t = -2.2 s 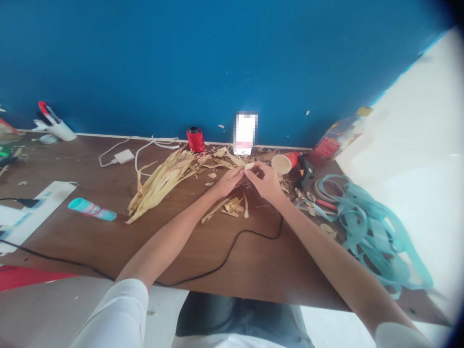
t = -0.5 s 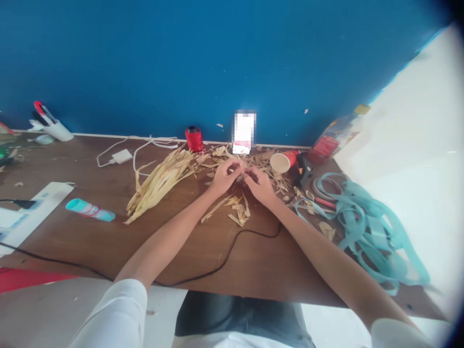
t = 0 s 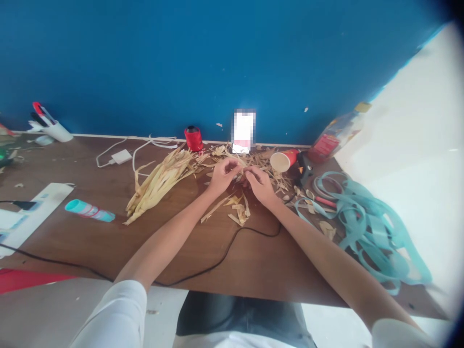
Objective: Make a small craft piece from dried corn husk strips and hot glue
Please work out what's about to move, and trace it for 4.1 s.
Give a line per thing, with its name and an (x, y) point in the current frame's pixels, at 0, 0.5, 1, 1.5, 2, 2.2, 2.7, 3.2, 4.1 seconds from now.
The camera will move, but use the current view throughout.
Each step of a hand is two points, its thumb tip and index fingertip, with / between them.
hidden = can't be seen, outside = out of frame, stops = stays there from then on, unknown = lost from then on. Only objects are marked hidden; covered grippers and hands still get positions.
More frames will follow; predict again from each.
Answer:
right hand: (247, 172)/(243, 174) (257, 169)/(257, 179) (249, 172)/(248, 178) (244, 174)/(243, 176) (251, 169)/(250, 176) (245, 172)/(244, 175) (247, 173)/(245, 178) (249, 172)/(247, 178) (248, 172)/(245, 171)

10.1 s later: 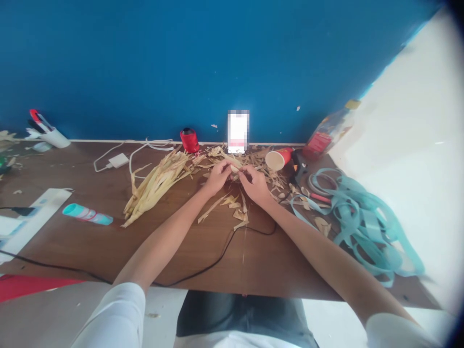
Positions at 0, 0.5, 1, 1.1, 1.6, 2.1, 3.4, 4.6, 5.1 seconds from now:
small corn husk craft piece: (235, 169) (236, 167) (240, 167) (244, 167) (247, 165) (242, 165) (239, 167) stops
left hand: (236, 166)/(235, 169) (235, 169)/(236, 165) (238, 168)/(239, 175) (241, 172)/(241, 177) (245, 177)/(246, 181) (241, 171)/(241, 176) (239, 169)/(240, 173) stops
right hand: (240, 174)/(238, 174) (242, 171)/(240, 172) (245, 163)/(245, 166) (245, 163)/(245, 167) (245, 165)/(243, 167) (242, 168)/(241, 167) stops

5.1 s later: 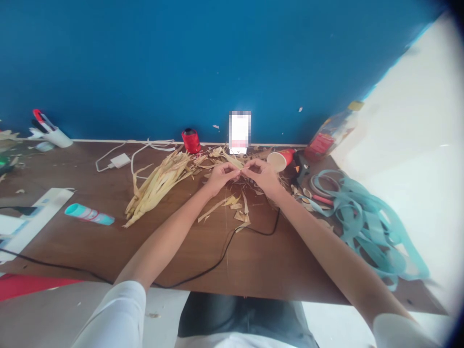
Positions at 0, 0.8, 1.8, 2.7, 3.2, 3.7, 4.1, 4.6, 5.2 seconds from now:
left hand: (241, 172)/(239, 173) (239, 173)/(236, 173) (238, 174)/(232, 170) (238, 174)/(233, 169) (239, 171)/(237, 167) (240, 170)/(239, 173) (234, 164)/(236, 167) stops
right hand: (243, 171)/(245, 169) (241, 173)/(244, 172) (242, 173)/(241, 173) (241, 174)/(240, 174) (243, 171)/(242, 171) (250, 164)/(249, 161) (264, 153)/(262, 151) (255, 161)/(256, 161) (279, 180)/(284, 183)

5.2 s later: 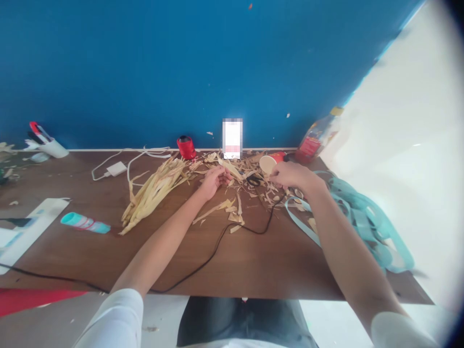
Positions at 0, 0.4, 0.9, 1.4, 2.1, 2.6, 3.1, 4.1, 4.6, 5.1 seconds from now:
right hand: (272, 182)/(276, 185) (275, 195)/(270, 194) (272, 197)/(273, 195) (260, 179)/(255, 177) (250, 184)/(246, 184) (243, 190)/(241, 188) (241, 193)/(245, 194) (259, 171)/(259, 173) (272, 162)/(269, 160) (285, 174)/(297, 160)

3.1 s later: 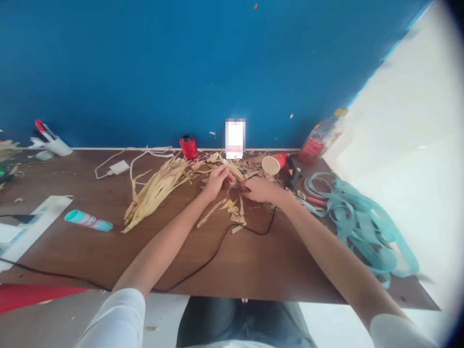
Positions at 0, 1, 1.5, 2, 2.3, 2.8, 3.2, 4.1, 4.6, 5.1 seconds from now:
black hot glue gun: (293, 169) (293, 169) (295, 168) (296, 168) (294, 173) (300, 159) (293, 131) (261, 169) (246, 170) (243, 171)
right hand: (244, 193)/(248, 194) (262, 172)/(261, 174) (275, 162)/(273, 161) (288, 175)/(301, 161) (283, 176)/(302, 157) (289, 164)/(306, 152) (280, 144)/(291, 137) (244, 171)/(245, 175) (238, 178)/(241, 182) (239, 179)/(243, 183)

